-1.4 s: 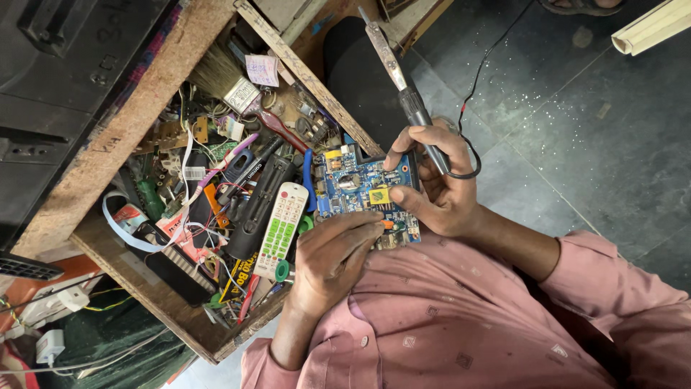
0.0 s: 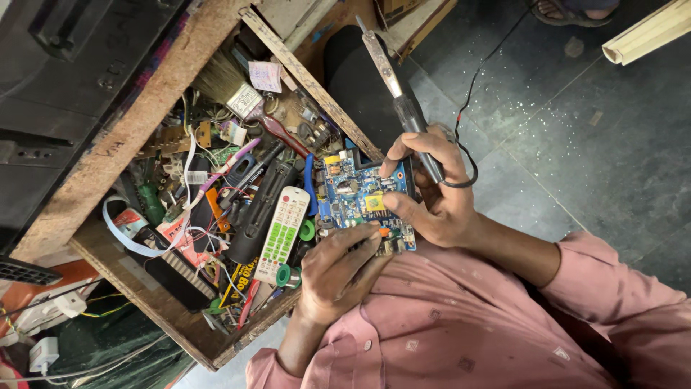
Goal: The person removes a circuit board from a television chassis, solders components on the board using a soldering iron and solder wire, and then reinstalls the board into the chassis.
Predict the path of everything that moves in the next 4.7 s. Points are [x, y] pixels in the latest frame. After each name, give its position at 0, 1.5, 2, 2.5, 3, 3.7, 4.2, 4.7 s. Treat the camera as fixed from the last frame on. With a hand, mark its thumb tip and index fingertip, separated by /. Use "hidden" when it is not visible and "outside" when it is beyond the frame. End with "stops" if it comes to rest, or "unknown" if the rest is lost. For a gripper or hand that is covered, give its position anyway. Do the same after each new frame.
blue circuit board: [365, 202] [303, 179] [302, 178] [301, 177] [303, 177] [299, 173] [303, 198] [343, 212]
soldering iron with black handle: [402, 102] [345, 217] [349, 203] [347, 196] [362, 202] [373, 183] [411, 129] [315, 161]
left hand: [390, 254]/[376, 236] [248, 219]/[237, 196] [244, 217]/[235, 195] [244, 216]/[233, 193] [246, 226]/[230, 203] [232, 230]/[194, 196] [255, 251]/[210, 230] [296, 280]/[263, 277]
right hand: [387, 200]/[408, 141] [388, 242]/[379, 207] [388, 216]/[377, 192] [386, 209]/[374, 185] [400, 216]/[391, 190] [418, 194]/[406, 172] [479, 153]/[459, 130] [343, 231]/[326, 192]

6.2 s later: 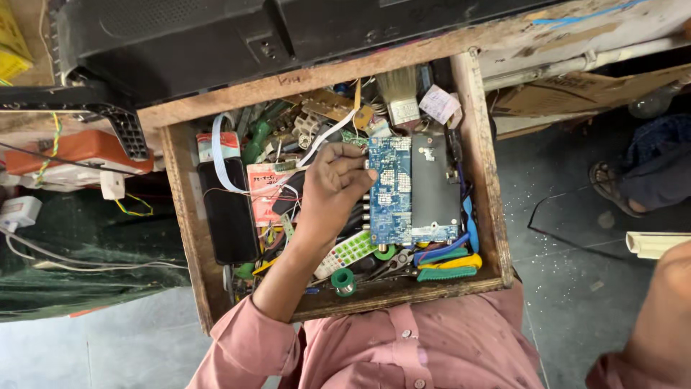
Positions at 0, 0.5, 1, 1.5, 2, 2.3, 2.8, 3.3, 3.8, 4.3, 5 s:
soldering iron with black handle: hidden [574, 191] [517, 198] [464, 205] [405, 192] [395, 178] [444, 148] [419, 150] [416, 151] stops
green solder wire spool: [343, 282] [343, 282] [343, 282] [342, 285] [378, 261] [364, 243] [320, 161] [330, 159] stops
left hand: [373, 176]/[361, 154] [371, 169]/[356, 152] [321, 253]/[327, 236] [325, 280]/[322, 262] [359, 234]/[360, 215] [340, 207]/[336, 203] [299, 145]/[297, 142] [296, 153]/[293, 151] [297, 156]/[293, 152] stops
right hand: [663, 214]/outside [545, 240]/[570, 228] [544, 241]/[555, 228] [441, 258]/[461, 233] [395, 247]/[408, 219] [391, 224]/[391, 205] [490, 142]/[475, 146] [457, 137]/[451, 151] [455, 135]/[448, 156] stops

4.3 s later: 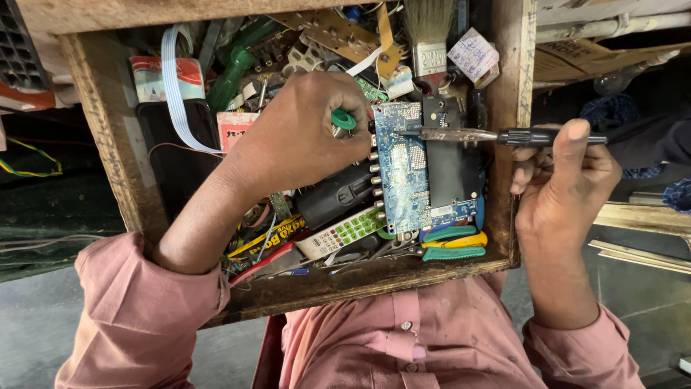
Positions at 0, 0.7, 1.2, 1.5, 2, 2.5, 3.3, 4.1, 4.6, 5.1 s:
right hand: [578, 135]/[539, 153] [575, 134]/[536, 154] [575, 135]/[536, 153] [581, 137]/[539, 155] [575, 138]/[536, 153] [580, 143]/[541, 161] [569, 148]/[531, 160] [578, 147]/[538, 159] [583, 136]/[536, 153] [590, 135]/[542, 151]

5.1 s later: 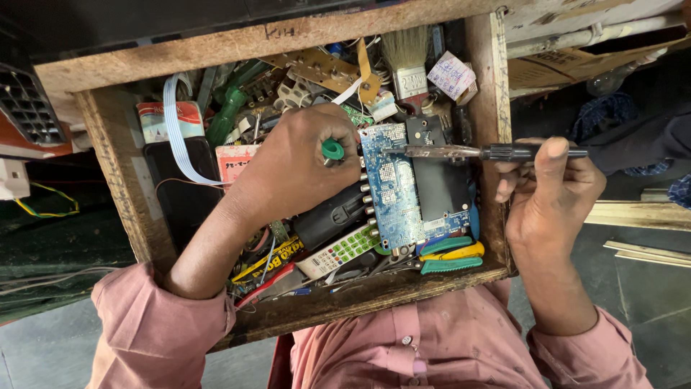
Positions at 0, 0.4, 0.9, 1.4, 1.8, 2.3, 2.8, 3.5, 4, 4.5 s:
left hand: [353, 162]/[343, 157] [355, 156]/[347, 154] [357, 157]/[349, 155] [359, 155]/[349, 152] [359, 155]/[349, 152] [356, 156]/[349, 153] [358, 154]/[351, 149] [363, 153]/[354, 150] stops

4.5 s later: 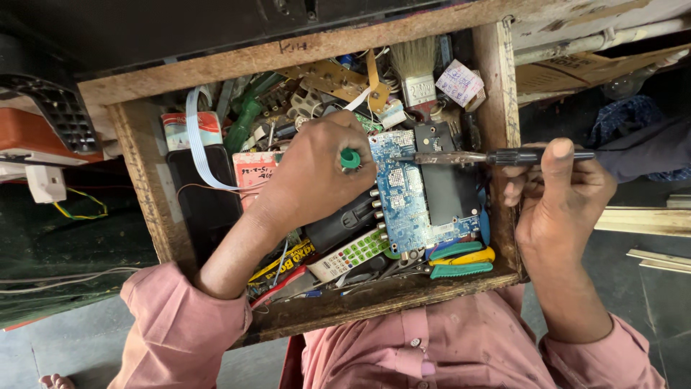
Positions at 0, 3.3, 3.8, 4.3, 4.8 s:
blue circuit board: [423, 189] [404, 218] [402, 220] [402, 211] [411, 209]
soldering iron with black handle: [490, 158] hidden [681, 211] [666, 217] [655, 217]
left hand: [370, 167]/[361, 164] [402, 344]/[416, 310] [401, 304]/[417, 281] [409, 290]/[421, 269] [421, 296]/[439, 269]
right hand: [565, 149]/[533, 172] outside outside outside/[689, 244] [687, 224]/[681, 242]

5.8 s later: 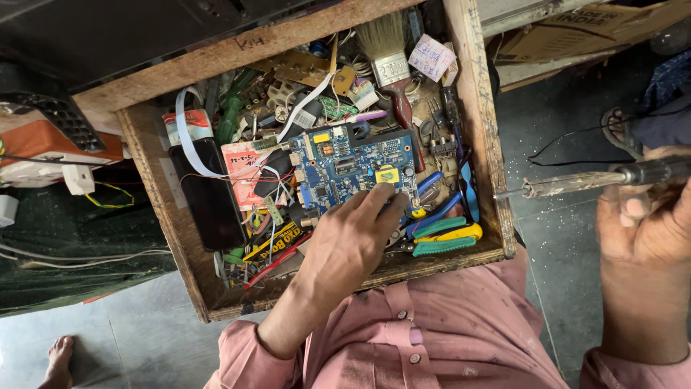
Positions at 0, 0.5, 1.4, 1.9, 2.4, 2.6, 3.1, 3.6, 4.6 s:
blue circuit board: [353, 173] [357, 173] [372, 219] [355, 202] [343, 196] [340, 196] [340, 191] stops
soldering iron with black handle: [629, 174] [626, 172] [625, 167] [469, 136] [428, 129] stops
green solder wire spool: hidden hidden [289, 267] hidden hidden hidden [276, 187] [277, 184] hidden
left hand: [387, 219]/[401, 197] [389, 223]/[404, 193] [352, 264]/[341, 212] [311, 172]/[319, 157] [312, 174]/[314, 154] [309, 175]/[312, 153] [310, 172]/[312, 155] [309, 169]/[313, 148] [310, 168]/[312, 147]
right hand: outside/[658, 195] outside/[652, 194] outside/[656, 186] [558, 115]/[514, 138] [497, 107]/[468, 136] [495, 110]/[468, 136] stops

